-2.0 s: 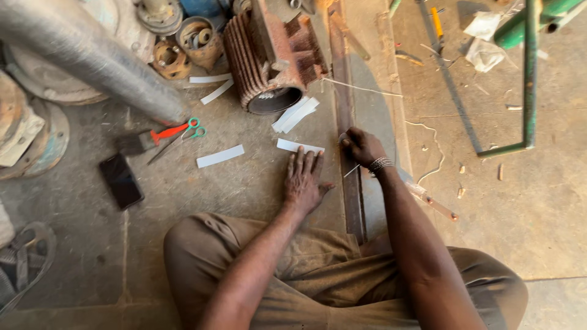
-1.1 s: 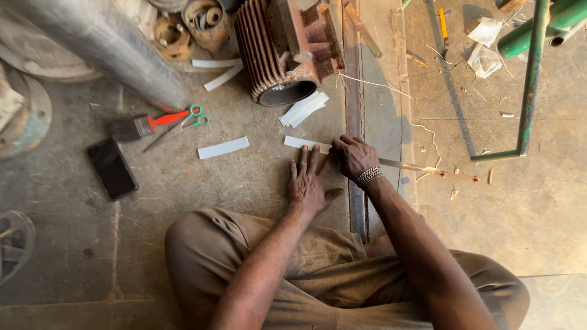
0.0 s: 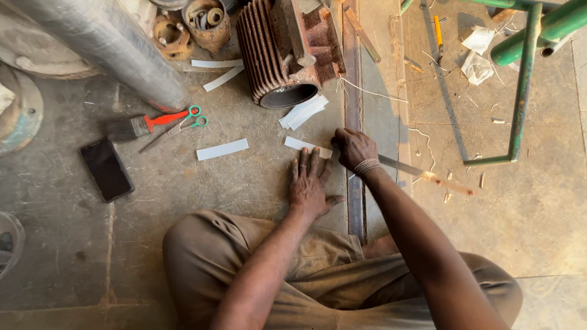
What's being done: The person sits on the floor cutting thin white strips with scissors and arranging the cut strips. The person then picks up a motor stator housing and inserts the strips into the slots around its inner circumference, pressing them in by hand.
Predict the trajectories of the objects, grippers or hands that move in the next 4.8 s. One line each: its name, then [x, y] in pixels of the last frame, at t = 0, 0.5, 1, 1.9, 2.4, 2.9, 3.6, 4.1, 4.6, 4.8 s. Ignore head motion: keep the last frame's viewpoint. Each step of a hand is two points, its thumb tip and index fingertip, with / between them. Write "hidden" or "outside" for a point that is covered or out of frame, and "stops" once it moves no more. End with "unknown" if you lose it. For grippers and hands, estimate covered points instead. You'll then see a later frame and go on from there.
long knife with wooden handle: [402, 167] [395, 188] [394, 189] [396, 165] [399, 182] [391, 185] [380, 183] [384, 187] [379, 188] [380, 190]
thin white strip: [308, 148] [306, 141] [300, 142] [304, 143] [305, 145] [291, 145] [280, 138] [279, 144] [280, 149] [281, 148]
left hand: [344, 200]/[328, 157] [308, 148]/[301, 131] [337, 176]/[322, 144] [338, 183]/[329, 150] [339, 169]/[325, 148] [320, 150]/[313, 146] [309, 143]/[304, 143] [309, 147]/[305, 148] [310, 156]/[305, 154] [307, 155]/[304, 155]
right hand: [337, 144]/[339, 141] [339, 143]/[342, 139] [338, 143]/[340, 140] [331, 146]/[334, 144] [340, 143]/[341, 140] [328, 139]/[334, 136] [318, 134]/[322, 131] [321, 138]/[324, 135] [321, 144]/[326, 141] [322, 145]/[327, 142]

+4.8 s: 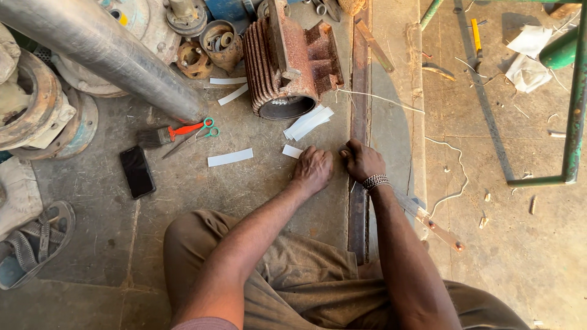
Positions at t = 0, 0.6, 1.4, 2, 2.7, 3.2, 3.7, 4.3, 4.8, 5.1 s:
long knife with wooden handle: [406, 203] [407, 203] [409, 200] [407, 201] [409, 201] [415, 171] [410, 180] [414, 163] [406, 174] [407, 177]
left hand: [328, 163]/[325, 163] [325, 171]/[324, 164] [342, 173]/[315, 144] [334, 180]/[320, 151] [337, 183]/[328, 154] [352, 194]/[338, 160] [354, 198]/[338, 158] [361, 199]/[340, 159] [354, 188]/[335, 149] [349, 194]/[337, 159]

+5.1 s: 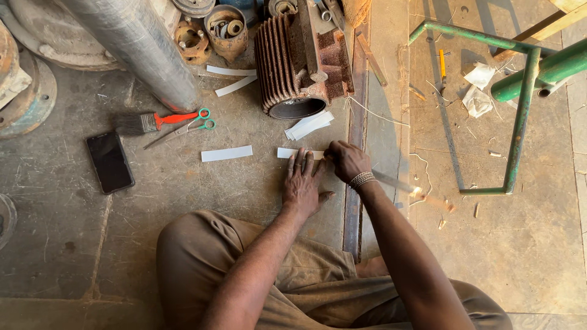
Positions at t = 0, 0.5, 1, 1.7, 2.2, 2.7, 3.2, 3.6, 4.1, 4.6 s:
long knife with wooden handle: [387, 181] [390, 169] [391, 168] [396, 164] [418, 207] [415, 205] [381, 206] [391, 208] hidden hidden
thin white strip: [302, 154] [299, 156] [300, 156] [300, 156] [250, 158] [220, 156] stops
left hand: [334, 193]/[323, 159] [341, 204]/[325, 163] [339, 201]/[323, 162] [341, 200]/[326, 158] [301, 181]/[272, 153] [282, 176]/[261, 151] [278, 190]/[260, 158] [284, 199]/[258, 164] [302, 217]/[273, 162] [298, 181]/[286, 154]
right hand: [331, 155]/[331, 153] [326, 158]/[329, 155] [325, 161]/[330, 157] [328, 153]/[330, 147] [343, 188]/[340, 182] [335, 203]/[340, 201] [310, 215]/[303, 205] [315, 214]/[303, 205] [314, 208]/[313, 204] [303, 194]/[303, 182]

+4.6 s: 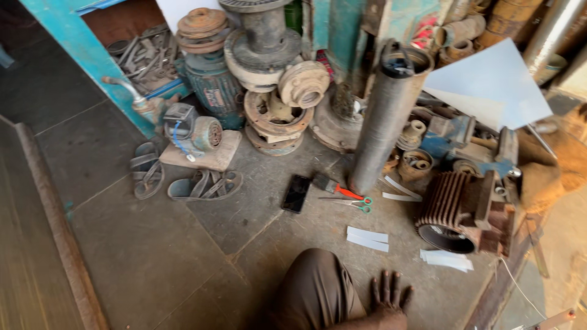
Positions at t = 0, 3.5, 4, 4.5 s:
left hand: [411, 315]/[414, 280] [384, 310]/[379, 247] outside/[397, 282] outside/[392, 279]

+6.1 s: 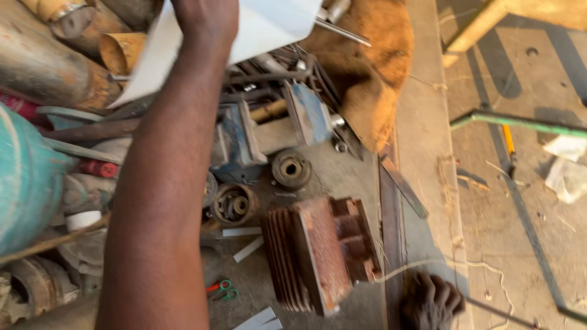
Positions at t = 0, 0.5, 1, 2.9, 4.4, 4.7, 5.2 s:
long knife with wooden handle: [495, 313] hidden hidden hidden outside outside hidden
thin white strip: hidden hidden hidden hidden [349, 271] [341, 295] [337, 289]
large white sheet: [243, 27] [218, 31] [190, 36] [209, 46] stops
right hand: [412, 285]/[423, 273] [411, 272]/[419, 265] [405, 285]/[413, 276] [342, 282]/[334, 264] [399, 329]/[391, 311] [397, 329]/[386, 310] [398, 304]/[385, 284]

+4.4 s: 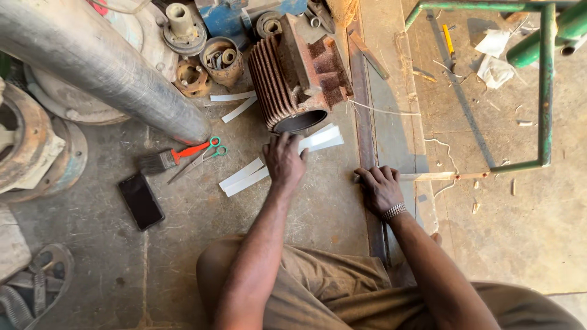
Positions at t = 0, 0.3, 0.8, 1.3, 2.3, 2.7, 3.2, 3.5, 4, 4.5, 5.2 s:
long knife with wooden handle: [420, 177] [420, 175] hidden hidden [408, 175] [417, 177] [412, 180] [414, 182] [418, 179] [447, 196] [431, 200]
thin white strip: [321, 144] [315, 162] [311, 156] [307, 158] [316, 164] [316, 168] [315, 166] [317, 167] [317, 166] [319, 168] [311, 171]
left hand: [307, 151]/[298, 137] [296, 177]/[295, 163] [326, 176]/[325, 153] [344, 192]/[326, 160] [350, 198]/[338, 170] [351, 204]/[339, 177] [351, 203]/[338, 175] [352, 203]/[341, 175] [350, 202]/[339, 175] [327, 181]/[311, 173] [342, 185]/[323, 162]
right hand: [364, 187]/[357, 170] [362, 185]/[353, 167] [363, 174]/[351, 156] [348, 165]/[343, 156] [347, 169]/[345, 167] [345, 175]/[346, 170] [343, 173]/[345, 170] [344, 168]/[347, 165] [344, 169]/[347, 165] [366, 164]/[366, 163] [362, 155]/[361, 155]

